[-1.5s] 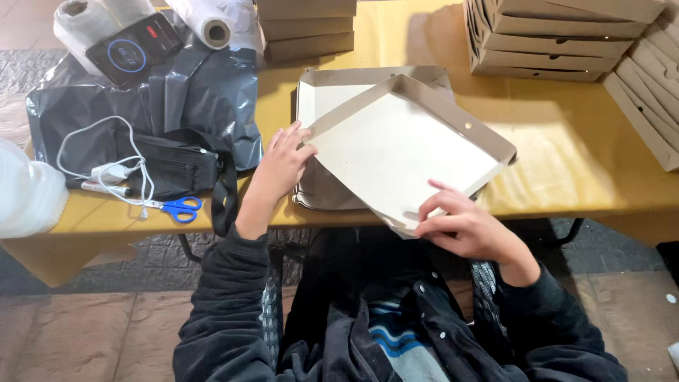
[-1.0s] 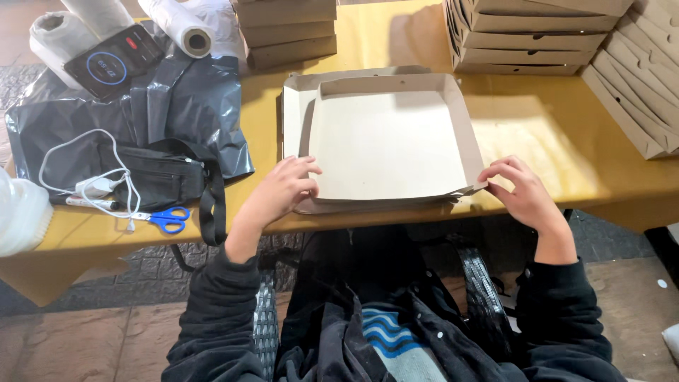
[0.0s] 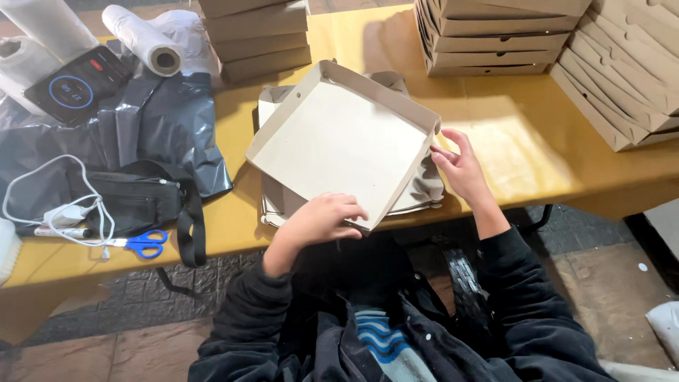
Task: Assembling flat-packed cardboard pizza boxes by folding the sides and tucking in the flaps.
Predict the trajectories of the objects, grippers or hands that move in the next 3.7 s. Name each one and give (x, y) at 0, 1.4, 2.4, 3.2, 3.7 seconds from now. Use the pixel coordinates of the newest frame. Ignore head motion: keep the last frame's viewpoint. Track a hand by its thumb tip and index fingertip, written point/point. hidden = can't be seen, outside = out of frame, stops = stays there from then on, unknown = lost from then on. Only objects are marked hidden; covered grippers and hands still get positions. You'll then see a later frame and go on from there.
left hand: (366, 240)/(367, 218) (393, 189)/(394, 180) (285, 192)/(293, 195) (292, 216)/(285, 196) (304, 226)/(281, 188)
right hand: (435, 155)/(446, 128) (442, 181)/(441, 156) (440, 183)/(435, 157) (420, 199)/(422, 168) (413, 202)/(420, 170)

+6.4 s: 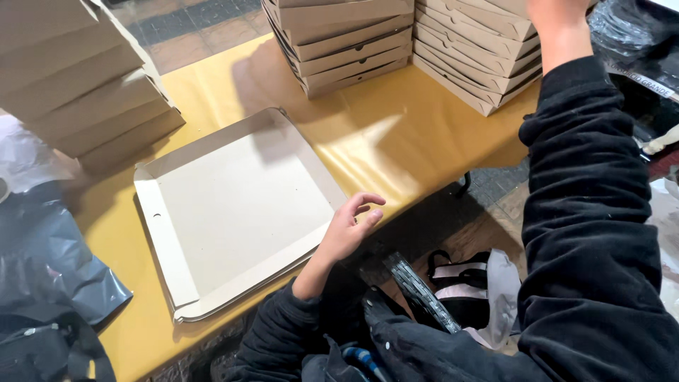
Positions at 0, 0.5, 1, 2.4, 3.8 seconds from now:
brown cardboard pizza box tray: hidden (425, 21) (249, 129) (242, 216) (243, 211)
left hand: (383, 212)/(384, 201) (279, 226)/(283, 217) (173, 283)/(130, 252) (331, 247)/(325, 219) (330, 224)/(326, 212)

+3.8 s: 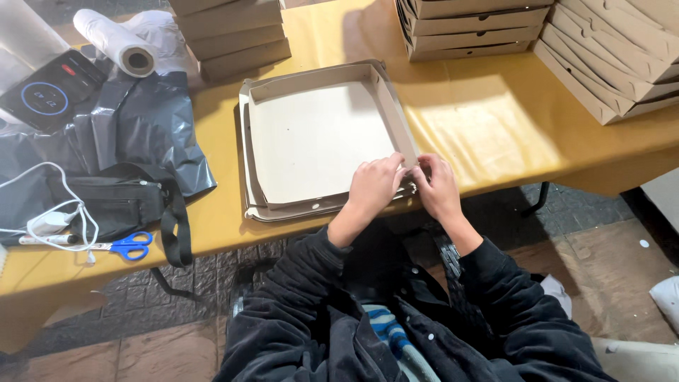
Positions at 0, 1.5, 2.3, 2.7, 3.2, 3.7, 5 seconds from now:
brown cardboard pizza box tray: (327, 136) (322, 139) (333, 146) (345, 135) (344, 143) (331, 144) (322, 132)
left hand: (401, 172)/(401, 160) (271, 182)/(267, 184) (229, 178)/(247, 171) (257, 197)/(272, 197) (325, 229)/(324, 231) (393, 217)/(391, 211) (400, 162)/(394, 159)
right hand: (410, 168)/(418, 160) (285, 206)/(289, 209) (383, 208)/(378, 210) (441, 152)/(436, 141) (451, 127)/(451, 107) (422, 121)/(421, 112) (412, 149)/(414, 136)

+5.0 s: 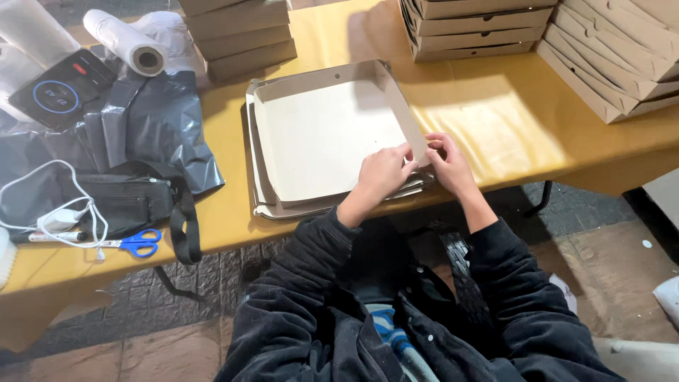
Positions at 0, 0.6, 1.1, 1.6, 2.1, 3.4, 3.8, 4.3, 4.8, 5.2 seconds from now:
brown cardboard pizza box tray: (334, 134) (326, 138) (324, 142) (328, 138) (319, 139) (323, 137) (329, 135) stops
left hand: (413, 164)/(407, 161) (283, 178)/(289, 178) (272, 186)/(267, 185) (284, 185)/(284, 183) (278, 188)/(266, 186) (301, 205)/(275, 179) (313, 201)/(295, 177) (418, 187)/(418, 166) (435, 183)/(433, 170) (432, 184)/(432, 171)
right hand: (424, 151)/(426, 138) (362, 162)/(358, 151) (283, 206)/(282, 196) (284, 206)/(286, 201) (282, 218)/(277, 212) (376, 188)/(380, 163) (384, 185)/(387, 163) (543, 87)/(551, 72) outside outside

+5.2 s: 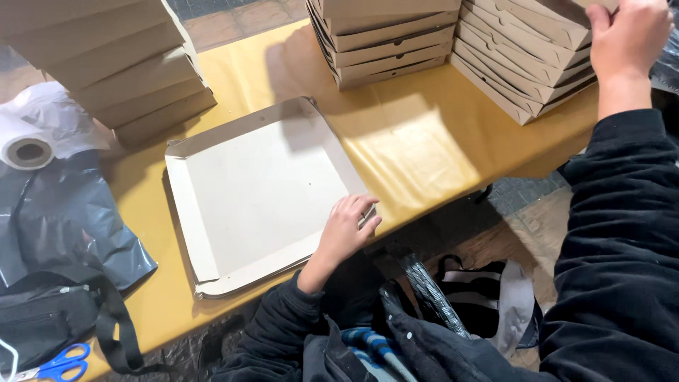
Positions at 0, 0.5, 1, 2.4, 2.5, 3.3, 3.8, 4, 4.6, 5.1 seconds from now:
brown cardboard pizza box tray: (557, 8) (522, 12) (294, 92) (265, 190) (265, 190) (256, 198) (260, 196) stops
left hand: (379, 219)/(377, 205) (367, 219)/(363, 203) (319, 234)/(319, 220) (338, 221)/(335, 207) (328, 223)/(325, 209) (201, 263)/(213, 263) (222, 259)/(223, 259) (219, 260)/(222, 260) (223, 260)/(229, 255) (230, 255)/(229, 249)
right hand: (591, 5)/(614, 20) (532, 12)/(547, 9) (385, 143)/(392, 133) (369, 213)/(369, 208) (368, 213)/(369, 207) (281, 255)/(273, 252) (231, 282)/(223, 277) (230, 280)/(223, 277) (230, 280)/(224, 277) (229, 281)/(229, 276)

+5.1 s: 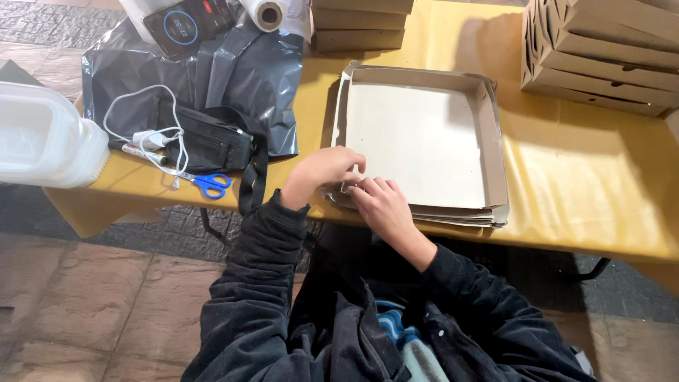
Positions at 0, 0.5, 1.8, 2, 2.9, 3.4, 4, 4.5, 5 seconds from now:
brown cardboard pizza box tray: (420, 140) (413, 151) (419, 139) (420, 140) (411, 162) (409, 147) (425, 140) stops
left hand: (356, 179)/(357, 173) (337, 143)/(348, 139) (351, 178)/(358, 175) (356, 168)/(355, 168) (365, 210)/(363, 204) (431, 220)/(419, 214) (419, 195)/(411, 190) (345, 179)/(342, 178) (353, 174)/(341, 170)
right hand: (354, 197)/(355, 193) (375, 224)/(370, 224) (512, 205)/(501, 183) (518, 199)/(503, 189) (512, 200)/(525, 176) (498, 212)/(507, 192) (497, 210)/(500, 201) (491, 210)/(499, 205) (494, 204)/(497, 202)

